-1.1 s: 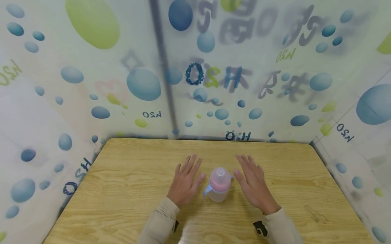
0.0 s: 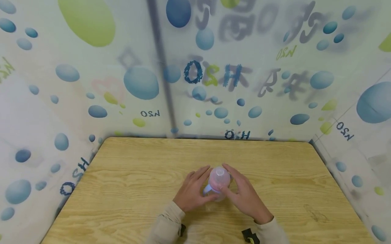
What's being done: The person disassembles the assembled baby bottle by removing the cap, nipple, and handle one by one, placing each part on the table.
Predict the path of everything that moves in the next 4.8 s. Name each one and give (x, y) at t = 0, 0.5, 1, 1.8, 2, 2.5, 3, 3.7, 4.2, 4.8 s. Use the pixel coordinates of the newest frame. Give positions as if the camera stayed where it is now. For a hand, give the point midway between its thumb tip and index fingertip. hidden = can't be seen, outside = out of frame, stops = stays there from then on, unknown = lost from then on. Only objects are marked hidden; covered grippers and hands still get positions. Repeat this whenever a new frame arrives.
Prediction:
clear baby bottle body: (218, 192) (217, 191) (217, 190) (214, 189) (213, 190) (210, 189) (207, 188) stops
clear dome cap: (219, 176) (220, 176) (220, 175) (220, 174) (219, 173) (219, 172) (226, 167) (237, 166) (235, 171) (233, 177)
pink collar with nipple: (219, 181) (219, 180) (219, 180) (219, 178) (219, 178) (216, 177) (213, 174) (212, 174) stops
blue handle ring: (216, 187) (216, 186) (216, 186) (215, 185) (214, 184) (212, 184) (210, 182) stops
right hand: (217, 174) (215, 174) (215, 175) (215, 173) (214, 173) (214, 172) (223, 166) (234, 166) (231, 170) (229, 175)

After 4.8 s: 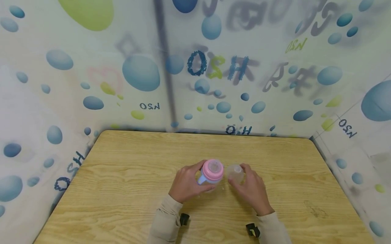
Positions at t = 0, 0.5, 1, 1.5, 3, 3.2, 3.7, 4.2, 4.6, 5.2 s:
clear dome cap: (235, 174) (232, 176) (230, 178) (230, 180) (232, 182) stops
pink collar with nipple: (213, 169) (213, 169) (213, 169) (213, 168) (214, 169) (215, 170) (219, 171) stops
right hand: (232, 172) (227, 175) (225, 177) (225, 179) (220, 168) (217, 169) (216, 171) (214, 173) (214, 175) (216, 172)

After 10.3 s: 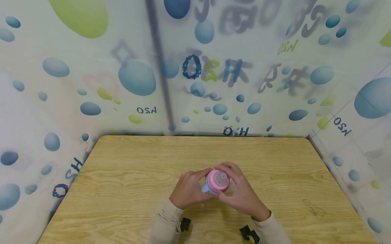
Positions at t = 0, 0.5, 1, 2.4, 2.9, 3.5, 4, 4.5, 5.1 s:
pink collar with nipple: (219, 180) (218, 177) (217, 177) (238, 169) (242, 170) (244, 174) (245, 177) (245, 179) (245, 181)
right hand: (211, 180) (210, 176) (210, 177) (231, 168) (236, 168) (238, 171) (240, 174) (239, 176) (240, 178)

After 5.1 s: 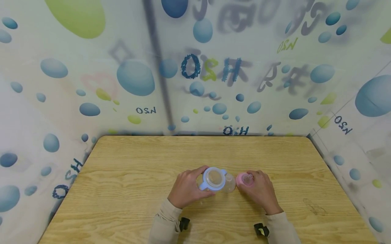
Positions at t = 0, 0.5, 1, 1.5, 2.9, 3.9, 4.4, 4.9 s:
right hand: (240, 178) (240, 181) (239, 182) (239, 183) (234, 173) (224, 171) (221, 173) (220, 173)

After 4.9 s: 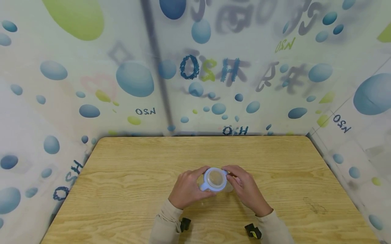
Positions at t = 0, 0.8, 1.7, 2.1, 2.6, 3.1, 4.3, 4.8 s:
blue handle ring: (215, 179) (217, 177) (228, 170) (235, 163) (240, 157) (240, 156) (244, 154) (243, 155)
right hand: (220, 173) (223, 171) (236, 166) (242, 162) (247, 160) (247, 161) (251, 160) (251, 161)

